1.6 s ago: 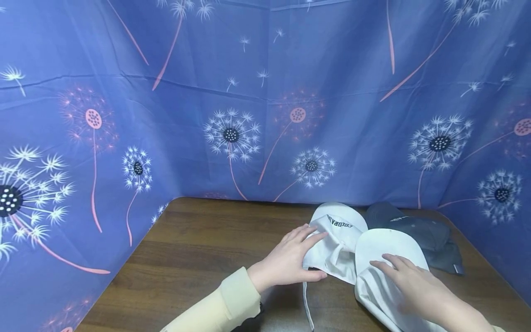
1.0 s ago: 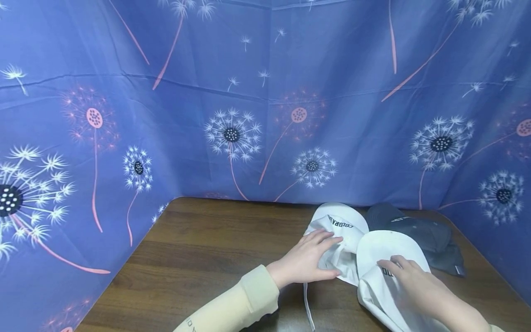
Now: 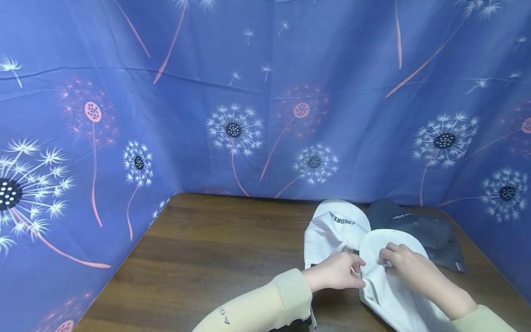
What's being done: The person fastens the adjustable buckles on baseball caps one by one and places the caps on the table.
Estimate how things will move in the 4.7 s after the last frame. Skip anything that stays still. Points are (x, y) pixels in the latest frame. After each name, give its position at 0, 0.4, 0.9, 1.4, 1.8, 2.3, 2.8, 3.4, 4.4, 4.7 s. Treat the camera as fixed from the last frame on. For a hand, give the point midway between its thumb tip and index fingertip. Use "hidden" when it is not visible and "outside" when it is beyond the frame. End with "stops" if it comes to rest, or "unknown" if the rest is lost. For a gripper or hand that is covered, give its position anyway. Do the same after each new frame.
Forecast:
white baseball cap: (400, 279) (404, 281) (408, 282) (410, 277) (399, 246) (374, 220) (354, 209) (332, 208) (311, 227) (309, 237)
left hand: (373, 278) (387, 292) (386, 282) (389, 263) (382, 236) (357, 212) (334, 203) (310, 200) (279, 221) (273, 227)
right hand: (393, 274) (400, 277) (404, 270) (405, 257) (399, 251) (393, 238) (385, 236) (376, 225) (349, 223) (342, 226)

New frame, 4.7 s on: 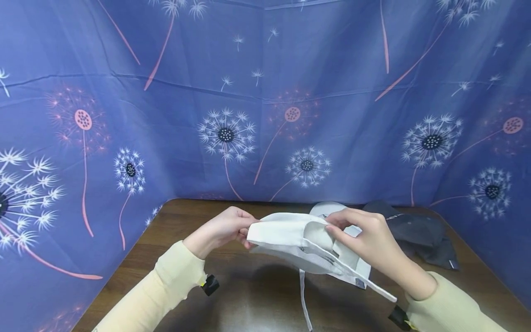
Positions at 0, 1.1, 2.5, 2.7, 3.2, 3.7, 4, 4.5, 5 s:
white baseball cap: (300, 240) (295, 235) (301, 235) (301, 235) (298, 233) (299, 233) (300, 234) (299, 233) (294, 229)
left hand: (266, 231) (258, 207) (312, 216) (312, 217) (309, 214) (311, 214) (311, 212) (308, 212) (295, 213)
right hand: (333, 228) (317, 213) (315, 203) (316, 202) (339, 218) (353, 227) (333, 235) (326, 228) (342, 226)

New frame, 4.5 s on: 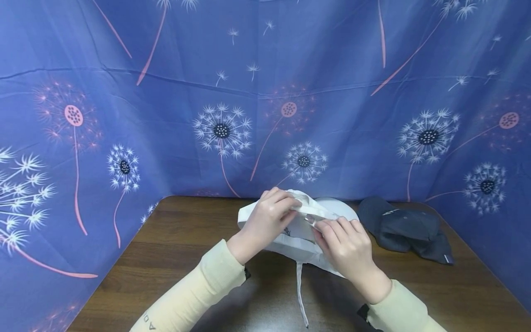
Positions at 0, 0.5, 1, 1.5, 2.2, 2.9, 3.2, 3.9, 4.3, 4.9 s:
left hand: (305, 209) (292, 210) (283, 218) (287, 239) (298, 215) (318, 203) (318, 200) (316, 199) (315, 203) (318, 212)
right hand: (323, 225) (338, 223) (341, 220) (338, 217) (339, 216) (338, 219) (332, 219) (324, 210) (322, 214) (324, 224)

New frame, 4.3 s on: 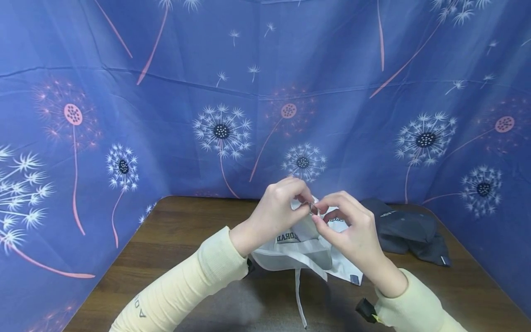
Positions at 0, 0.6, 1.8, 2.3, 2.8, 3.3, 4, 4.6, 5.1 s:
left hand: (315, 203) (318, 212) (313, 211) (317, 215) (320, 214) (305, 230) (291, 261) (309, 271) (318, 270)

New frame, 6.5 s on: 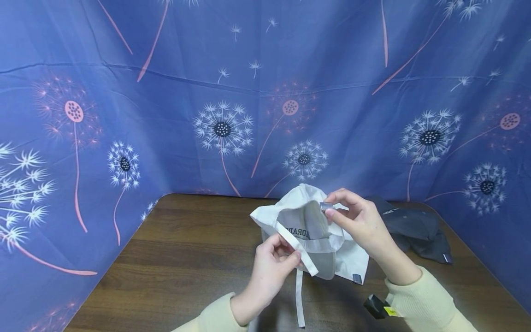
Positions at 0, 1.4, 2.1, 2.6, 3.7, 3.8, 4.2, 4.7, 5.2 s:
left hand: (305, 253) (294, 210) (291, 201) (292, 199) (303, 206) (304, 206) (310, 208) (312, 209) (316, 220)
right hand: (331, 209) (331, 209) (325, 211) stops

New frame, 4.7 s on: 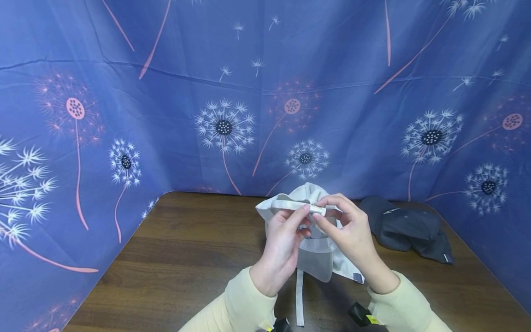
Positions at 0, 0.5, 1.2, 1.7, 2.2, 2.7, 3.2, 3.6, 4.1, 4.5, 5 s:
left hand: (315, 209) (319, 220) (328, 224) (321, 218) (319, 223) (316, 222) (312, 220) (312, 220) (312, 221) (308, 218) (304, 216)
right hand: (321, 213) (324, 212) (323, 214) (319, 220) (320, 222) (320, 221) (324, 217) (325, 219) (326, 221) (332, 218) (340, 217)

